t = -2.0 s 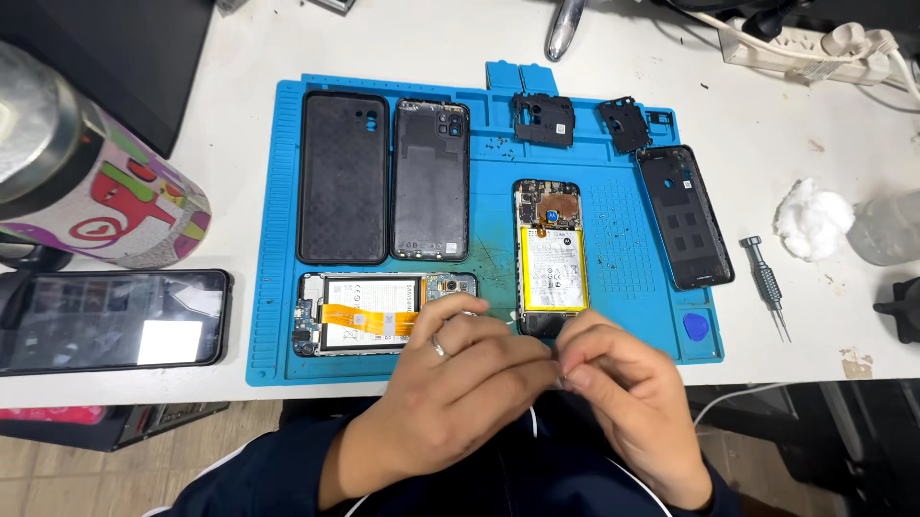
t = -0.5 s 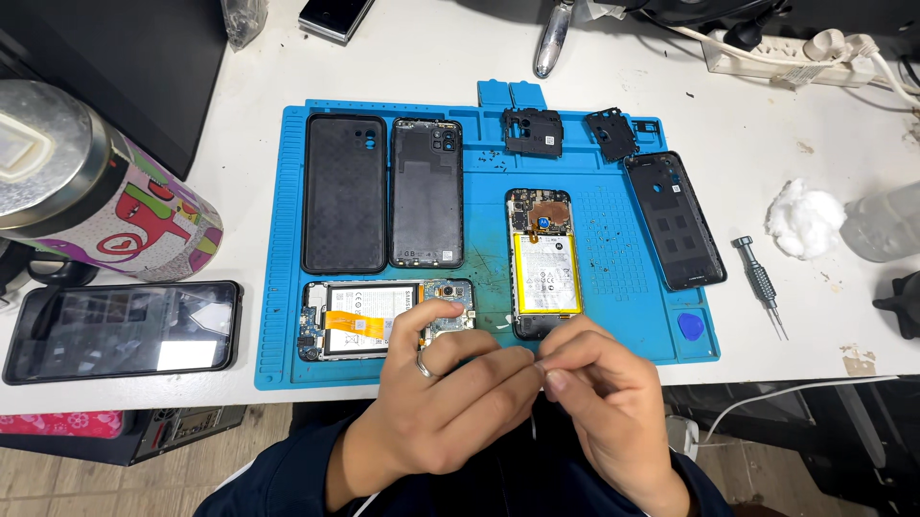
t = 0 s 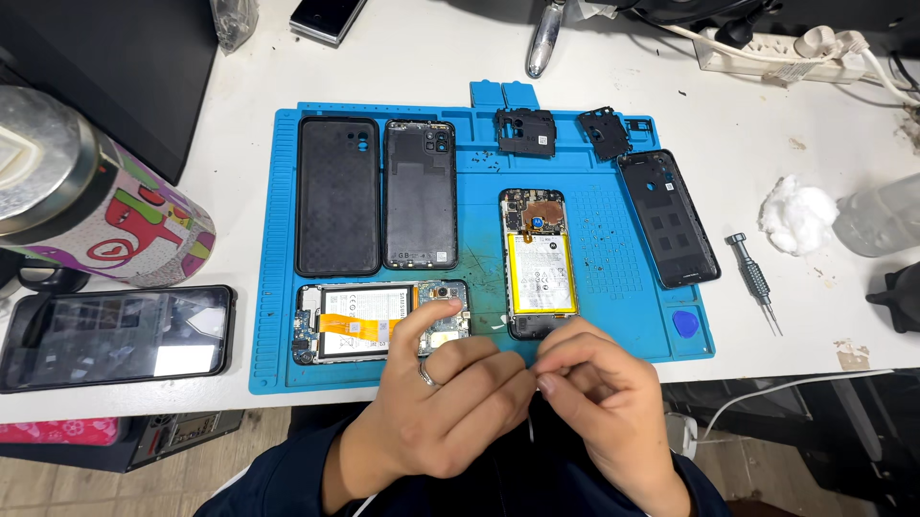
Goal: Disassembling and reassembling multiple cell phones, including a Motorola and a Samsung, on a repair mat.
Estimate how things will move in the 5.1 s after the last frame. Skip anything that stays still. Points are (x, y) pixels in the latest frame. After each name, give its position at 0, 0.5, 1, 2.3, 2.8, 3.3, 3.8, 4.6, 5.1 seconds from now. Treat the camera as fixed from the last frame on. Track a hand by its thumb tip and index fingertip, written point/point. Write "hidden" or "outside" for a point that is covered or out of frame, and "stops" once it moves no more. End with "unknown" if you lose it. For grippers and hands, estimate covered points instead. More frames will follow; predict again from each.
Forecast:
tiny black screw: (536, 376) (595, 318) (577, 358) (589, 317) (540, 314) (531, 313) (527, 313) hidden hidden
left hand: (527, 380)/(520, 382) (524, 335)/(529, 337) (566, 357)/(567, 353) (556, 379)/(551, 330) (526, 363)/(545, 333) (522, 365)/(542, 334) stops
right hand: (542, 375)/(540, 376) (601, 314)/(601, 323) (579, 356)/(580, 364) (595, 317)/(595, 324) (542, 317)/(549, 316) (536, 315)/(540, 316) (540, 325)/(531, 315) (572, 327)/(530, 315) (575, 324)/(531, 313)

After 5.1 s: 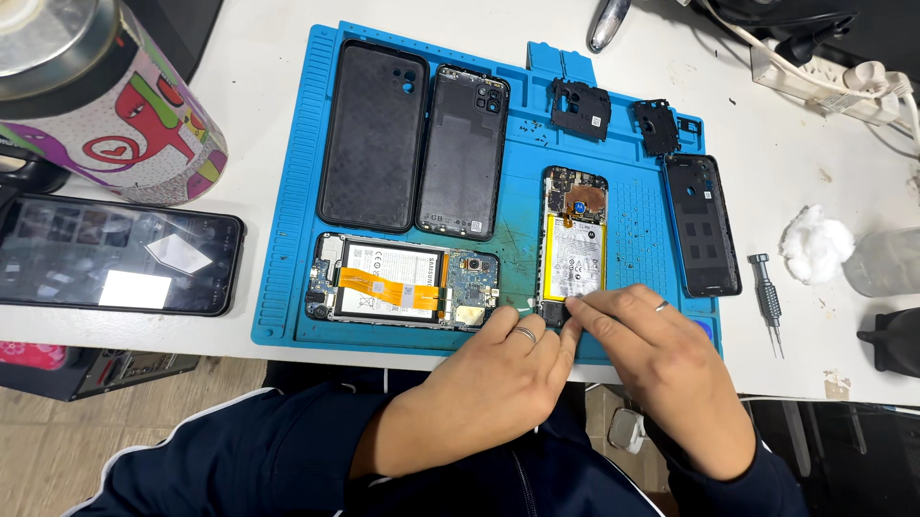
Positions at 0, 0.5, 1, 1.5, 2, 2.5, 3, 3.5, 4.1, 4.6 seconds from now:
tiny black screw: hidden hidden hidden hidden hidden hidden hidden hidden (617, 252) (635, 276)
left hand: (550, 355)/(579, 319) (547, 354)/(578, 320) (548, 355)/(577, 323) (554, 355)/(571, 326) (549, 354)/(575, 320) (538, 355)/(579, 323) (536, 358)/(579, 327) (582, 390)/(583, 327) (577, 387)/(582, 326) (573, 386)/(578, 327)
right hand: (611, 319)/(570, 301) (589, 323)/(570, 307) (590, 321)/(571, 302) (599, 328)/(567, 304) (592, 324)/(569, 303) (670, 301)/(663, 293) (750, 284)/(772, 276) (663, 266)/(662, 261) (630, 246)/(632, 258) (648, 278)/(636, 279)

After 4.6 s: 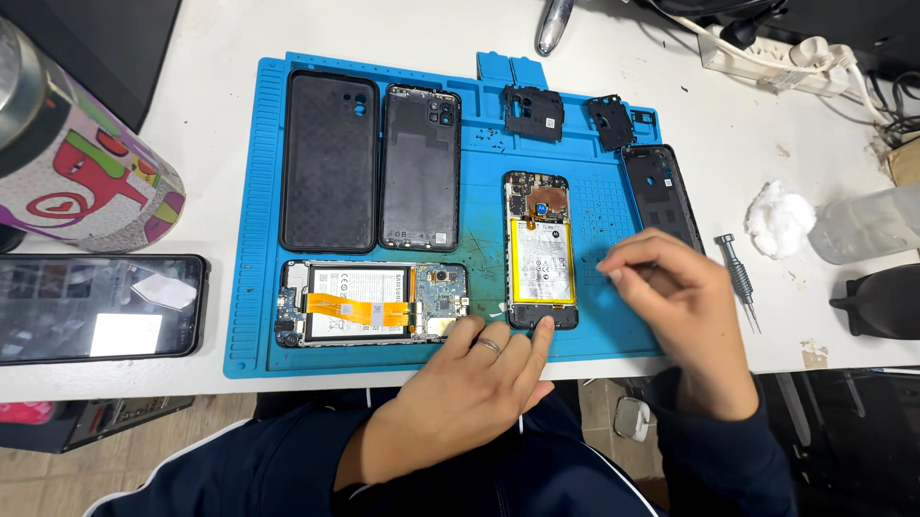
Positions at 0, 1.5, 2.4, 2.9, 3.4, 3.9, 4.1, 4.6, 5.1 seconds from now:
tiny black screw: (601, 269) (566, 300) (552, 308) stops
right hand: (613, 269)/(602, 271) (572, 301)/(568, 299) (565, 314)/(557, 306) (565, 313)/(557, 296) (566, 312)/(560, 300) (560, 301)/(561, 305) stops

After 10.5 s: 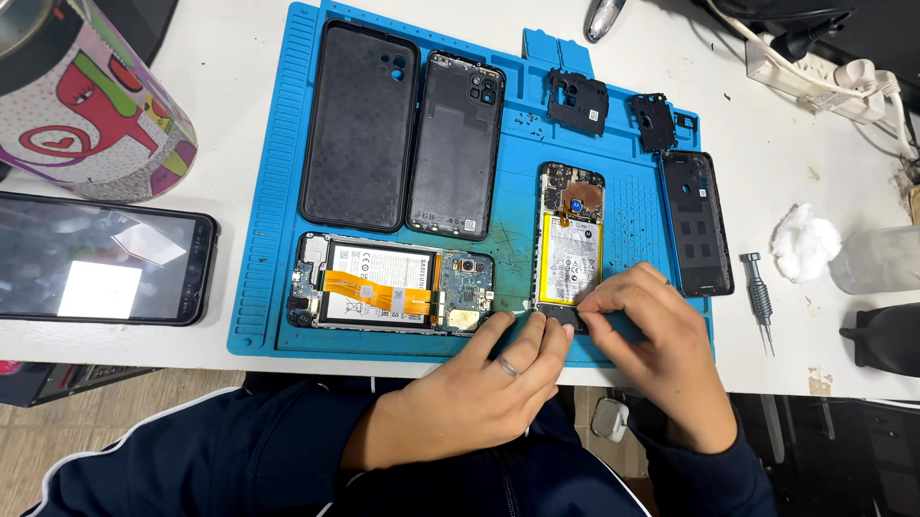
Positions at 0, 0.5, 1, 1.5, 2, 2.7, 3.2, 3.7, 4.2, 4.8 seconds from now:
left hand: (560, 389)/(564, 335) (561, 389)/(563, 336) (561, 390)/(565, 335) (562, 387)/(563, 336) (565, 389)/(573, 336) (568, 391)/(574, 358) (558, 387)/(570, 369) (560, 389)/(560, 378) stops
right hand: (584, 309)/(591, 316) (583, 310)/(587, 313) (600, 312)/(597, 315) (594, 318)/(582, 309) (620, 324)/(603, 315) (673, 267)/(669, 262) (657, 244)/(655, 247) (659, 239)/(657, 235) (647, 229)/(650, 239) (644, 244)/(642, 242)

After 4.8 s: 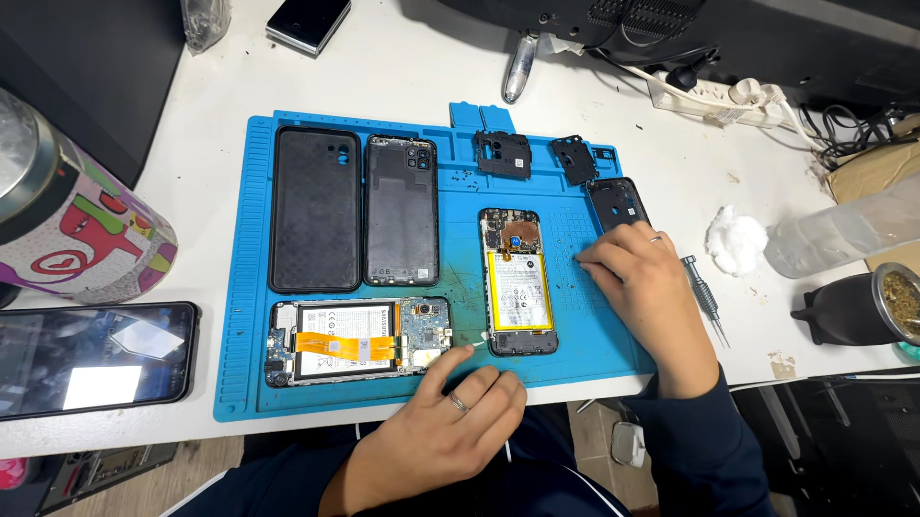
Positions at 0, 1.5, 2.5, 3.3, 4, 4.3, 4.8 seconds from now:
tiny black screw: (576, 258) (553, 329) stops
left hand: (510, 402)/(513, 396) (509, 392)/(527, 351) (508, 389)/(527, 354) (511, 393)/(527, 352) (513, 393)/(529, 352) (513, 393)/(529, 352) (527, 401)/(536, 347)
right hand: (584, 264)/(582, 262) (560, 329)/(561, 333) (562, 333)/(560, 333) stops

